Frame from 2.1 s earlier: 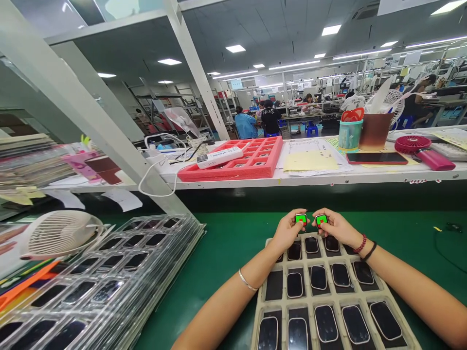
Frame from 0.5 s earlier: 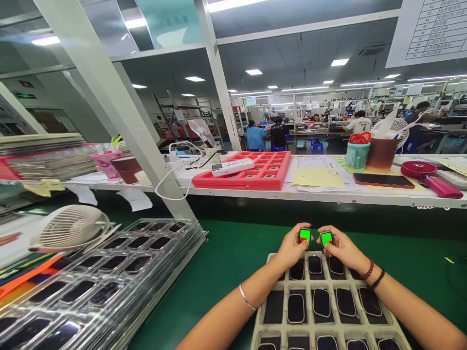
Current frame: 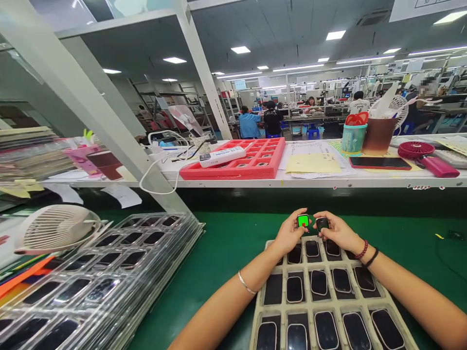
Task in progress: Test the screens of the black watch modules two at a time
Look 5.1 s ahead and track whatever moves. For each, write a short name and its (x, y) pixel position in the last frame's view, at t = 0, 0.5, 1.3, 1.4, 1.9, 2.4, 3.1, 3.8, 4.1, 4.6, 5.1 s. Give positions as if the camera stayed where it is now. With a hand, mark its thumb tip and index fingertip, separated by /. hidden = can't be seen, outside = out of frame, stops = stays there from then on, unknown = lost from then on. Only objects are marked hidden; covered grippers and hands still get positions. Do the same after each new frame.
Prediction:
left hand: (308, 229)/(307, 210) (308, 230)/(308, 212) (306, 230)/(308, 212) (306, 230)/(307, 213) (307, 222)/(304, 209) (304, 220)/(304, 210) (310, 229)/(310, 214) (309, 232)/(311, 218) (309, 233)/(311, 219) (310, 226)/(311, 221) (312, 231)/(311, 217)
right hand: (321, 232)/(315, 218) (323, 234)/(314, 219) (322, 230)/(313, 219) (322, 231)/(313, 219) (322, 226)/(317, 210) (324, 222)/(318, 215) (318, 232)/(317, 223) stops

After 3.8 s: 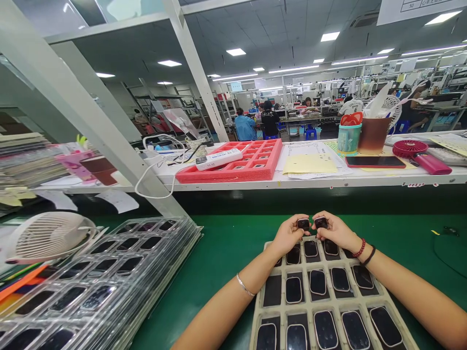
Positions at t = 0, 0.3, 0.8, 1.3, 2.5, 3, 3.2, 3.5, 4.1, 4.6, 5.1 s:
black watch module: (303, 225) (303, 225) (303, 226) (304, 224) hidden (296, 222) (306, 224) (308, 227) (299, 229) (290, 237) (277, 250)
black watch module: (321, 224) (321, 224) (321, 224) (321, 224) (320, 225) (342, 258) (371, 309) (346, 260) (328, 226) (346, 232) (367, 240)
right hand: (317, 231)/(314, 221) (317, 231)/(313, 221) (317, 229)/(313, 221) (317, 231)/(312, 221) (318, 225)/(313, 218) (354, 252)/(329, 244) (399, 343)/(348, 300) unknown

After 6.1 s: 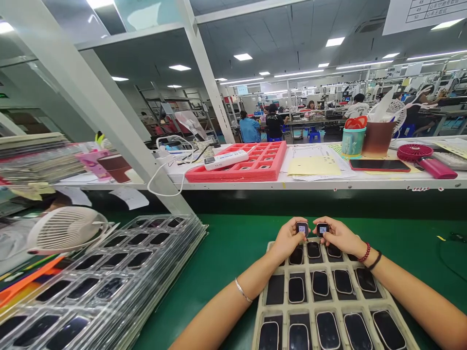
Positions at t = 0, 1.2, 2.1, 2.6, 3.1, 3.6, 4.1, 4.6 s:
black watch module: (302, 229) (309, 229) (305, 226) (303, 229) (277, 273) hidden hidden hidden
black watch module: (323, 229) (319, 229) (321, 224) (322, 229) (353, 248) (343, 223) stops
beige compartment tray: (322, 291) (322, 291) (322, 291) (322, 291) (322, 291) (322, 291) (316, 255) (315, 254)
black watch module: (296, 290) (296, 290) (296, 290) (296, 290) (296, 290) (296, 290) (296, 290) (296, 248)
black watch module: (320, 283) (320, 283) (320, 283) (320, 283) (320, 283) (320, 283) (320, 283) (314, 244)
left hand: (308, 235)/(308, 223) (310, 233)/(308, 216) (308, 230)/(308, 218) (308, 237)/(308, 220) (279, 272)/(282, 274) (279, 290)/(285, 279) (283, 247)/(286, 245) (300, 254)/(299, 247)
right hand: (321, 236)/(314, 225) (321, 237)/(314, 223) (323, 232)/(314, 216) (321, 235)/(313, 223) (352, 243)/(348, 243) outside/(322, 321) (329, 271)/(318, 256) (316, 247)/(316, 242)

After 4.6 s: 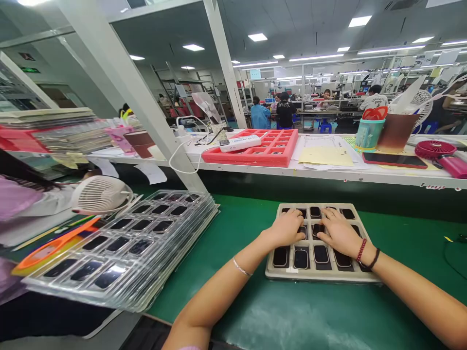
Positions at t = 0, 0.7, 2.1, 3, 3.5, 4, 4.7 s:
black watch module: (301, 231) (309, 205) (313, 210) (313, 212) (313, 212) (312, 211) (310, 208)
black watch module: (318, 230) (323, 217) (329, 213) stops
left hand: (304, 238)/(304, 232) (310, 204)/(313, 199) (317, 215)/(318, 206) (318, 213)/(318, 209) (318, 213)/(318, 209) (318, 216)/(317, 207) (315, 216)/(315, 205)
right hand: (320, 234)/(320, 229) (320, 221)/(320, 217) (326, 215)/(322, 207) (323, 214)/(321, 211) (323, 215)/(321, 212) (324, 221)/(320, 210) (327, 221)/(320, 210)

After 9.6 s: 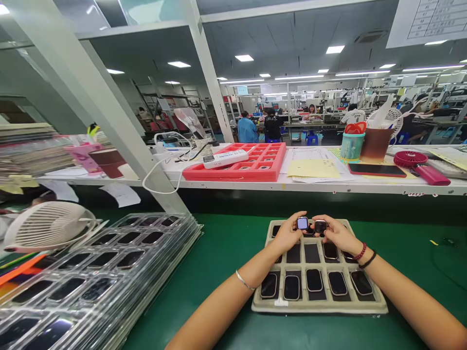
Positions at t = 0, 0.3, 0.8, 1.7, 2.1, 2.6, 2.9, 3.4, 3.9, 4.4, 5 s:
left hand: (302, 235)/(307, 214) (302, 235)/(307, 214) (302, 235)/(308, 214) (305, 231)/(307, 213) (307, 230)/(307, 217) (308, 225)/(307, 224) (304, 221)/(308, 221) (305, 228)/(308, 217) (305, 226)/(307, 218) (306, 230)/(308, 218) (305, 230)/(306, 213)
right hand: (324, 236)/(313, 220) (324, 236)/(313, 220) (322, 236)/(312, 221) (318, 233)/(312, 224) (318, 234)/(312, 224) (318, 228)/(312, 225) (319, 228)/(316, 229) (318, 231)/(317, 227) (319, 230)/(316, 227) (319, 232)/(316, 224) (320, 235)/(316, 224)

